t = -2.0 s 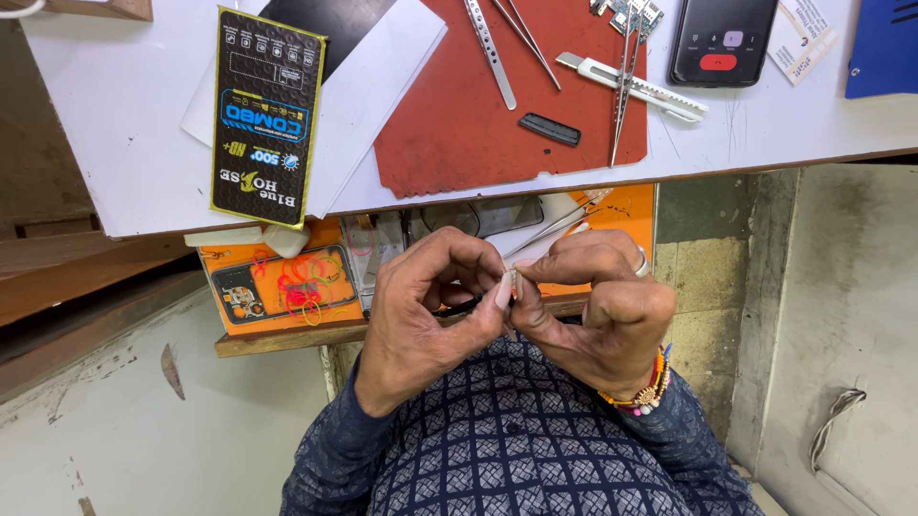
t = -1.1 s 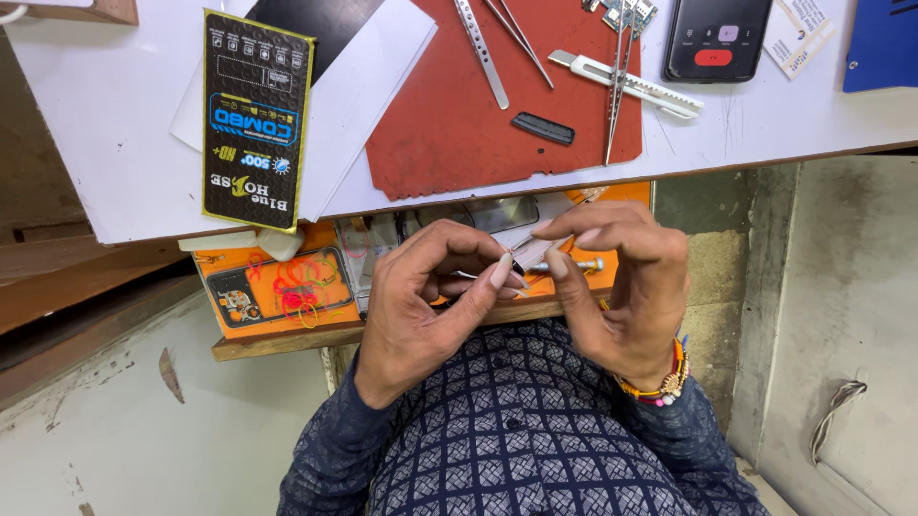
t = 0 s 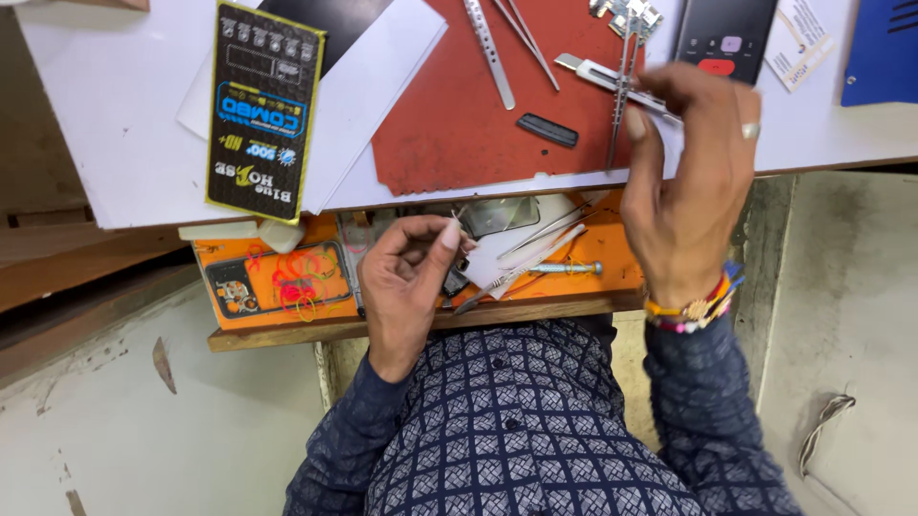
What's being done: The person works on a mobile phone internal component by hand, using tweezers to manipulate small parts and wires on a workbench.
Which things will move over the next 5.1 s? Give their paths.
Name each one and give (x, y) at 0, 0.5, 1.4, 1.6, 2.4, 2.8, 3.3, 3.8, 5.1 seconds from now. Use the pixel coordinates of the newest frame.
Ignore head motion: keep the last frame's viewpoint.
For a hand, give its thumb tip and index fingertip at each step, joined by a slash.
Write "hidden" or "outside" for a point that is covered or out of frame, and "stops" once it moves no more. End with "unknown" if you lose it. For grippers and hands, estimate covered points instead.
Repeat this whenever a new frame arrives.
white utility knife: (625, 86) (581, 65) (611, 351) (579, 370) (547, 361) (545, 362) (538, 362) stops
black cable with thin exposed wires: (462, 236) (435, 235) (537, 315) (535, 321) (541, 316) (543, 321) (540, 323) stops
left hand: (452, 234)/(453, 225) (428, 227)/(432, 221) (525, 309)/(526, 306) (515, 315)/(521, 310) (514, 321)/(528, 306) (518, 329)/(529, 316) stops
right hand: (643, 121)/(648, 101) (620, 87)/(605, 65) (606, 341)/(621, 324) (572, 363)/(583, 339) (539, 347)/(558, 335) (538, 346)/(557, 335) (531, 348)/(549, 334) stops

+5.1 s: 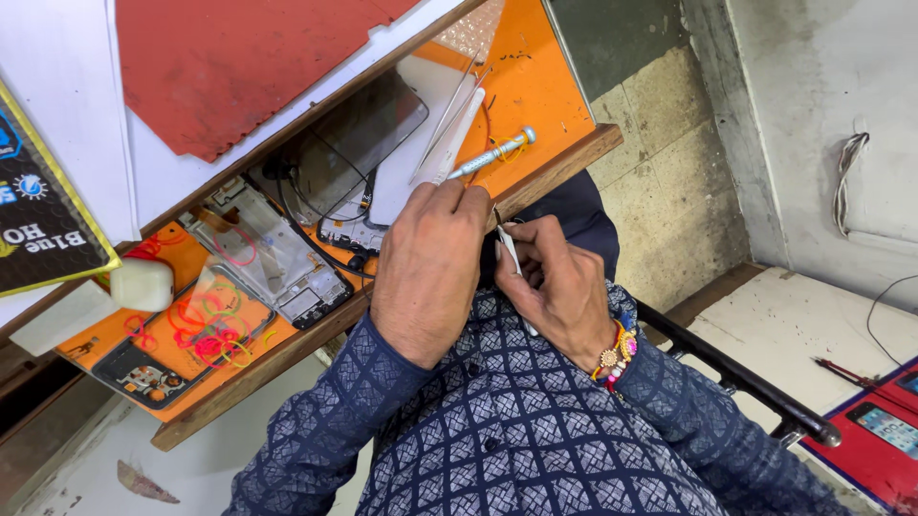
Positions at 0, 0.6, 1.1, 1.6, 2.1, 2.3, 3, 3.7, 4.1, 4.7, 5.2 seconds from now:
white utility knife: (514, 262) (548, 248) (540, 248) (540, 248) (539, 249) (539, 247) (541, 247) (541, 257) (536, 252) (539, 249) (551, 252)
black cable with thin exposed wires: (491, 219) (505, 202) (513, 195) (512, 195) (514, 196) (515, 195) (517, 201) (516, 209) (516, 212) (514, 205) (509, 208)
left hand: (471, 235)/(473, 215) (492, 206)/(485, 202) (495, 200)/(491, 195) (486, 210)/(494, 194) (488, 211)/(494, 196) (490, 212)/(494, 197) (493, 211)/(497, 197) (496, 221)/(499, 206) (500, 220)/(499, 210) (502, 215)/(496, 208) (497, 213)/(492, 207)
right hand: (499, 255)/(516, 233) (536, 239)/(547, 214) (527, 235)/(540, 215) (525, 234)/(536, 215) (526, 234)/(537, 214) (526, 232)/(538, 213) (527, 234)/(535, 215) (525, 247)/(534, 235) (521, 241)/(531, 232) (526, 242)/(536, 225) (537, 241)/(553, 224)

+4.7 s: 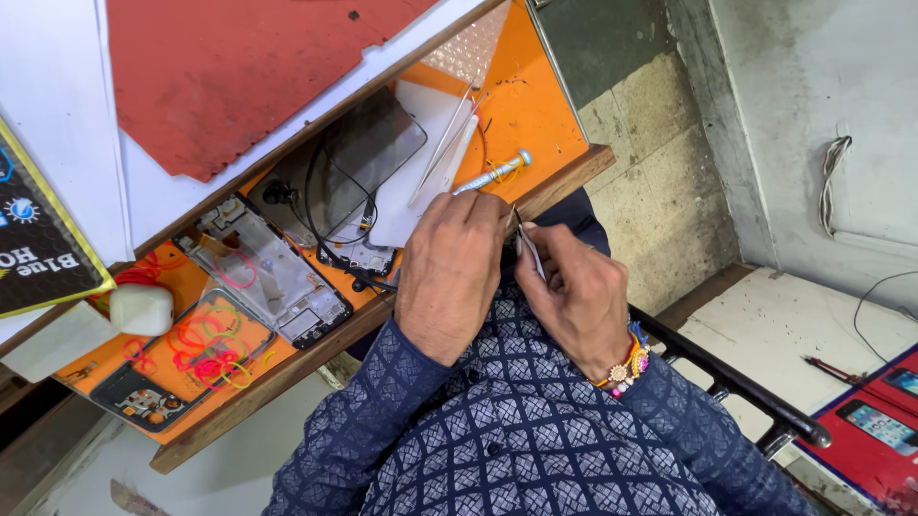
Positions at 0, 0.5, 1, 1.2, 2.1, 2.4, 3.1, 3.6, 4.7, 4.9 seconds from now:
white utility knife: (535, 259) (546, 262) (531, 269) (531, 269) (528, 271) (531, 273) (558, 204) (582, 206) (565, 149) (463, 96)
black cable with thin exposed wires: (509, 218) (505, 220) (506, 221) (506, 221) (507, 223) (507, 224) (487, 220) (484, 239) (445, 247) (423, 237)
left hand: (497, 227)/(492, 221) (493, 225)/(488, 220) (493, 230)/(488, 224) (493, 231)/(488, 224) (498, 224)/(486, 223) (498, 225)/(487, 224) (481, 218)/(475, 205) (480, 230)/(478, 218) (440, 221)/(406, 199) (413, 219)/(376, 179)
right hand: (522, 253)/(531, 236) (532, 252)/(547, 235) (518, 262)/(531, 239) (519, 264)/(529, 240) (514, 261)/(519, 248) (516, 265)/(521, 248) (546, 218)/(536, 190) (547, 193)/(550, 197) (514, 142)/(512, 151) (464, 141)/(443, 115)

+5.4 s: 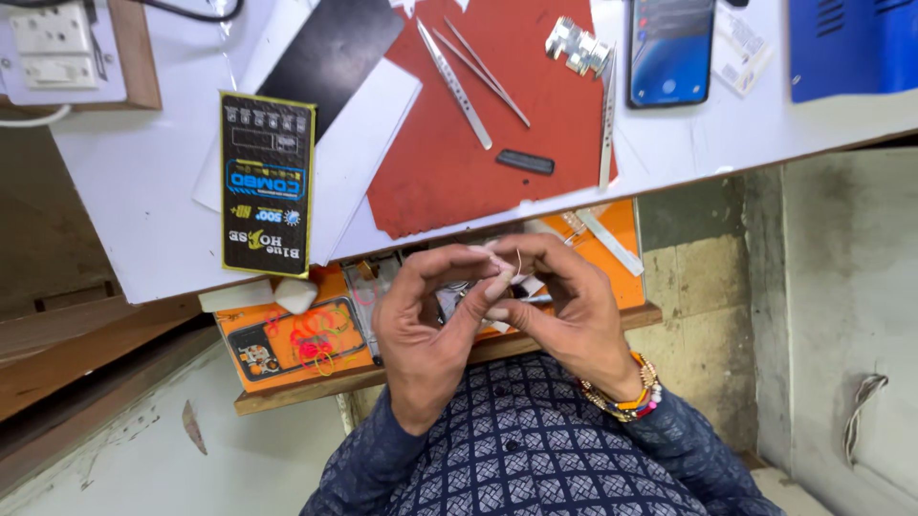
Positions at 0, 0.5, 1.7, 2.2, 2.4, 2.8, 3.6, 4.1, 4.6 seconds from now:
black cable with thin exposed wires: (516, 288) (505, 302) (492, 286) (520, 307) (515, 310) (510, 311) (505, 315) (505, 315) (523, 311)
left hand: (494, 285)/(477, 254) (470, 275)/(460, 229) (472, 300)/(473, 278) (456, 300)/(453, 273) (457, 313)/(459, 277) (458, 310)/(455, 279) (458, 310)/(455, 294) (465, 302)/(444, 292) (454, 317)/(447, 284)
right hand: (495, 309)/(498, 249) (511, 280)/(514, 265) (499, 298)/(499, 281) (490, 296)/(497, 280) (487, 300)/(494, 283) (484, 303)/(488, 286) (481, 307)/(489, 294) (480, 312)/(488, 296) (492, 306)/(497, 291)

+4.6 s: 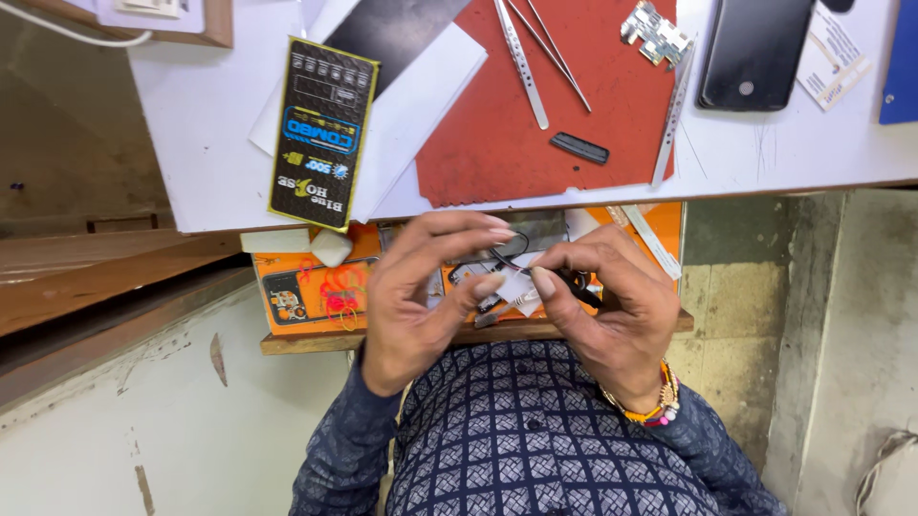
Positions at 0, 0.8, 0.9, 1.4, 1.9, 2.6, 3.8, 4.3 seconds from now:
black cable with thin exposed wires: (571, 284) (516, 285) (514, 278) (560, 280) (564, 295) (572, 280) (583, 260) (554, 269)
left hand: (497, 278)/(496, 242) (498, 239)/(488, 242) (494, 229)/(483, 234) (538, 245)/(533, 251) (535, 230)/(543, 198) (560, 251)/(554, 231) (560, 274)/(573, 252) (538, 245)/(530, 231)
right hand: (538, 274)/(546, 258) (539, 237)/(543, 225) (535, 229)/(540, 215) (572, 260)/(579, 243) (578, 257)/(592, 244) (576, 253)/(596, 235) (573, 252)/(589, 236) (562, 255)/(584, 245)

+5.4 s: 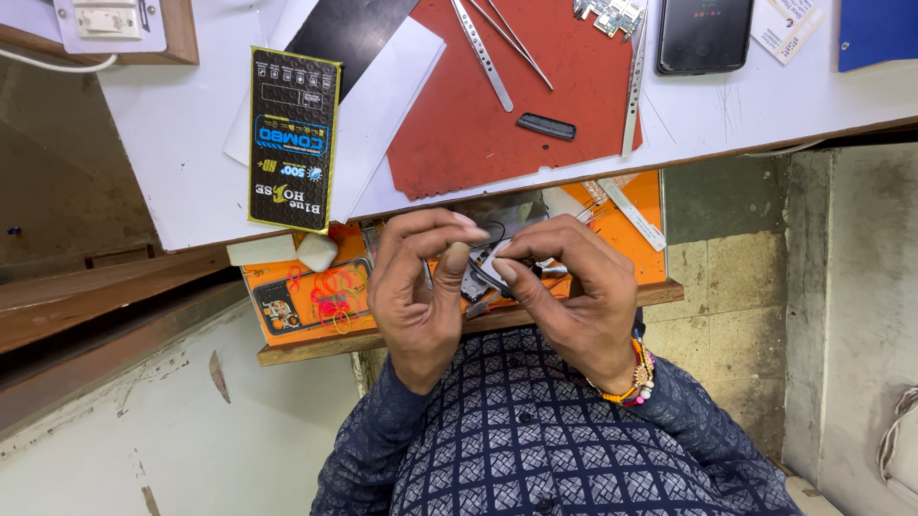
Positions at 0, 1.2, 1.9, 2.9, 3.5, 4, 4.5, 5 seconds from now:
black cable with thin exposed wires: (495, 281) (513, 288) (502, 284) (480, 283) (482, 283) (474, 289) (467, 305) (465, 299)
left hand: (471, 249)/(468, 236) (494, 273)/(497, 242) (461, 260)/(461, 226) (453, 258)/(448, 260) (421, 242)/(433, 231) (462, 263)/(449, 257) (432, 261)/(419, 264) (420, 264)/(415, 266)
right hand: (498, 266)/(508, 251) (510, 267)/(519, 251) (510, 265)/(533, 252) (486, 279)/(497, 266) (495, 270)/(507, 259) (483, 278)/(498, 263) (483, 264)/(490, 253) (484, 250)/(488, 253)

